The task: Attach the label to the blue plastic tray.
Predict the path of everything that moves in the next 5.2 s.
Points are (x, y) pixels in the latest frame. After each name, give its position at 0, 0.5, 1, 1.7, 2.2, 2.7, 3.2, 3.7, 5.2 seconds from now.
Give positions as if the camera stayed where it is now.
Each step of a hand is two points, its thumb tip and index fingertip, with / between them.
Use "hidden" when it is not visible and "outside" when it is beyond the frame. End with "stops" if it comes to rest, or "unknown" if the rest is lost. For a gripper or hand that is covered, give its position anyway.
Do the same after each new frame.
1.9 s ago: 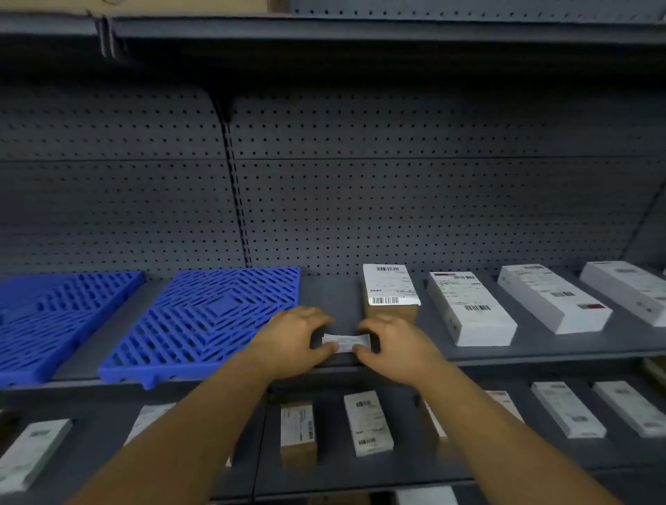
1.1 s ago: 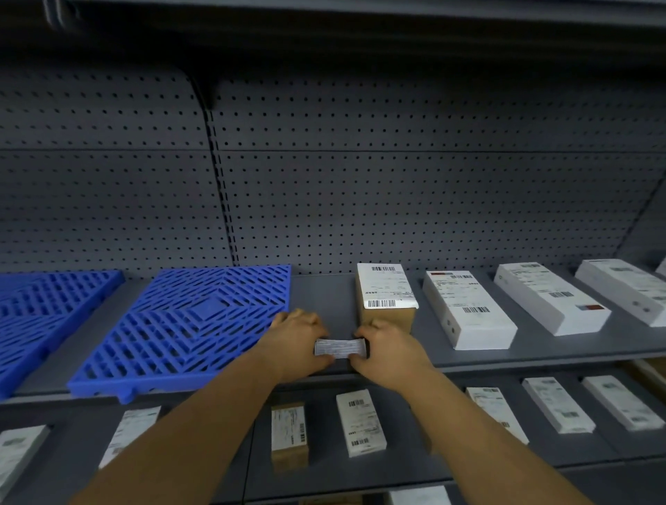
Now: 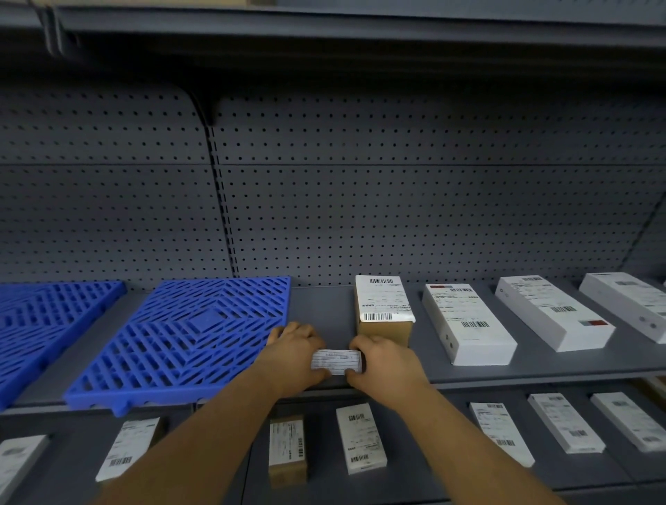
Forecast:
white paper label: (336, 361) (333, 360) (335, 353) (335, 354) (275, 358) (171, 367) (182, 366) stops
white paper label: hidden hidden hidden hidden hidden (312, 368) (312, 368) hidden (336, 362)
left hand: (331, 368)/(327, 346) (329, 363)/(327, 343) (331, 361)/(331, 328) (322, 364)/(323, 337) (265, 371)/(268, 338) (158, 378)/(168, 352) (176, 368)/(187, 335) (266, 360)/(268, 324) (324, 362)/(322, 344)
right hand: (347, 367)/(351, 349) (353, 344)/(355, 347) (354, 344)/(352, 352) (348, 368)/(355, 347) (295, 374)/(301, 350) (179, 381)/(195, 357) (192, 369)/(209, 333) (273, 365)/(286, 341) (348, 365)/(352, 347)

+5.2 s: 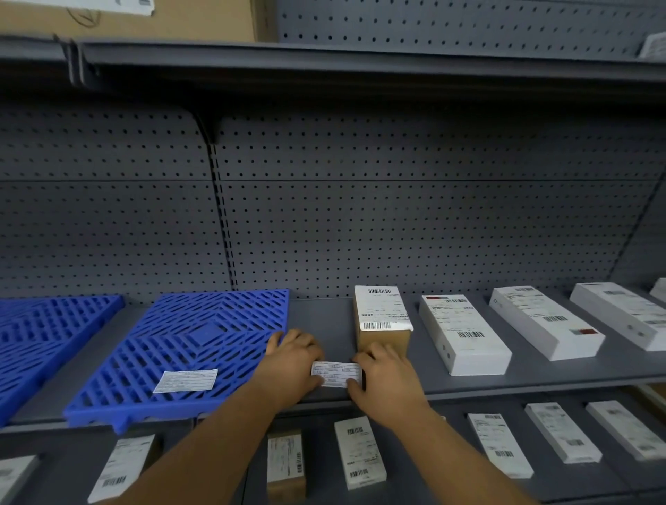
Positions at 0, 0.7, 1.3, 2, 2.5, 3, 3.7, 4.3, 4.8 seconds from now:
white paper label: (336, 374) (332, 369) (320, 366) (213, 374) (58, 394) outside outside outside outside
left hand: (324, 373)/(322, 356) (326, 378)/(325, 344) (310, 378)/(308, 351) (187, 396)/(193, 352) (11, 417)/(26, 374) outside outside outside/(11, 344) (199, 386)/(217, 343)
right hand: (348, 377)/(352, 358) (354, 360)/(352, 366) (330, 382)/(332, 359) (217, 394)/(221, 360) (31, 419)/(54, 385) outside outside (5, 393)/(47, 342) (223, 382)/(242, 340)

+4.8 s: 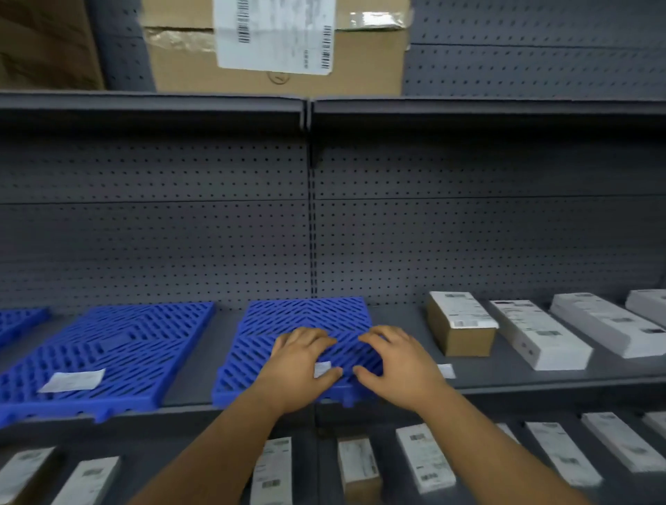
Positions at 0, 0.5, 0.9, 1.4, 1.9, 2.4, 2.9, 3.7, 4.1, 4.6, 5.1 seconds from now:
white paper label: (446, 371) (423, 371) (421, 375) (424, 375) (422, 374) (426, 367) (435, 364) (354, 383) (234, 414) (91, 398) (7, 363)
left hand: (342, 367)/(337, 335) (420, 366)/(407, 340) (427, 371)/(414, 350) (430, 371)/(424, 356) (430, 370)/(423, 353) (430, 371)/(428, 343) (429, 371)/(429, 352) (343, 396)/(343, 365) (217, 425)/(224, 393) (81, 410)/(90, 379) outside/(19, 344)
right hand: (354, 367)/(357, 333) (441, 371)/(436, 351) (444, 376)/(442, 356) (445, 378)/(443, 353) (449, 363)/(446, 361) (450, 358)/(455, 365) (451, 371)/(452, 365) (373, 405)/(372, 374) (246, 440)/(255, 406) (103, 412)/(124, 386) (32, 374)/(54, 353)

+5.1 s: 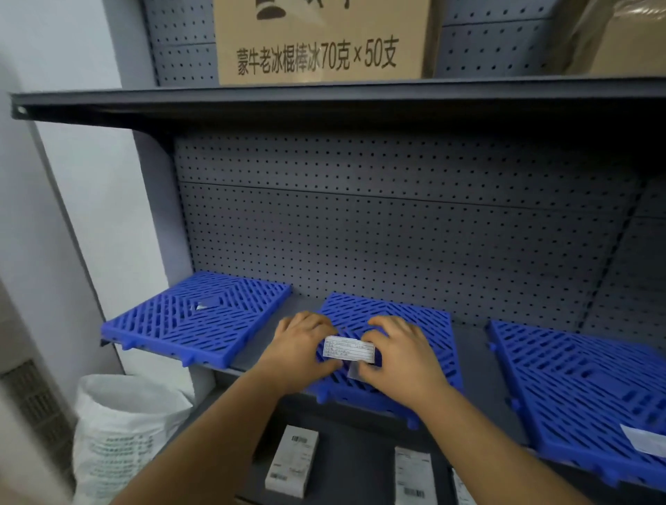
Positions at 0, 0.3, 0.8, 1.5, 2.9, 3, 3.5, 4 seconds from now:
white paper label: (349, 349) (274, 329) (160, 317) (145, 317) (178, 345) hidden hidden hidden
left hand: (342, 362)/(339, 328) (286, 344)/(290, 317) (179, 306)/(199, 299) (159, 304)/(166, 293) (477, 409)/(476, 362) (521, 425)/(517, 375) outside outside
right hand: (361, 363)/(364, 344) (303, 346)/(310, 329) (198, 335)/(212, 318) (175, 332)/(194, 319) (509, 427)/(525, 391) (559, 443)/(574, 404) outside outside

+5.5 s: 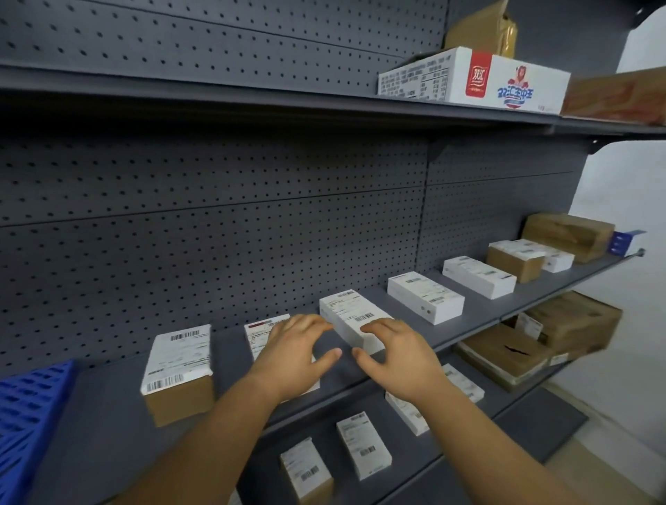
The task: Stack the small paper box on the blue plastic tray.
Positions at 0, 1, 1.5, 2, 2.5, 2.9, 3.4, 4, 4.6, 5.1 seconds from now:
small brown box with white label: (515, 260) (515, 260) (515, 260) (515, 260) (514, 252) (505, 254) (508, 243) (467, 262) (389, 286) (309, 288)
left hand: (339, 344)/(335, 318) (463, 317)/(447, 296) (497, 282)/(484, 268) (532, 267)/(518, 256) (542, 262)/(517, 256) (536, 262)/(511, 257) (528, 262)/(503, 255) (476, 290)/(453, 274) (397, 327)/(374, 308) (288, 332)/(263, 314)
right hand: (358, 347)/(362, 328) (480, 318)/(466, 303) (504, 283)/(497, 273) (541, 266)/(532, 257) (532, 261)/(526, 249) (521, 269)/(518, 252) (523, 260)/(521, 242) (483, 291)/(482, 266) (404, 323)/(399, 292) (320, 327)/(316, 295)

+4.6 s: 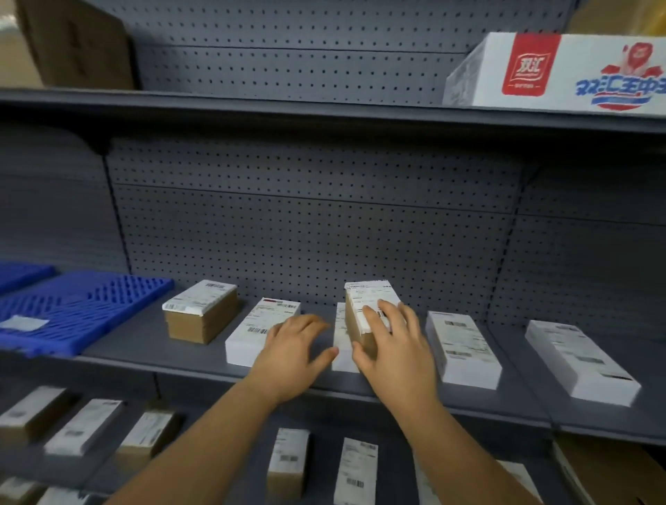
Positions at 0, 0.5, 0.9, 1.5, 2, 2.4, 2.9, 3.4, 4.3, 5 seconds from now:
small brown box with white label: (371, 307) (302, 283) (268, 278) (250, 285) (181, 269) (113, 259) (103, 262) (127, 255) (125, 269) (125, 269)
small brown box with white label: (201, 310) (201, 310) (212, 296) (204, 300) (124, 274) (61, 266) (46, 262) (73, 258) (72, 265) (72, 265)
left hand: (336, 344)/(331, 318) (247, 306)/(242, 285) (211, 299)/(208, 281) (203, 306)/(205, 287) (120, 283)/(119, 264) (45, 272)/(51, 254) (30, 263)/(38, 250) (62, 258)/(70, 247) (11, 279)/(42, 265) outside/(27, 302)
right hand: (355, 347)/(367, 314) (287, 317)/(297, 288) (247, 304)/(258, 279) (219, 310)/(234, 285) (151, 299)/(167, 272) (78, 287)/(96, 260) (63, 281)/(87, 261) (94, 274)/(114, 256) (44, 294)/(75, 282) (11, 348)/(59, 324)

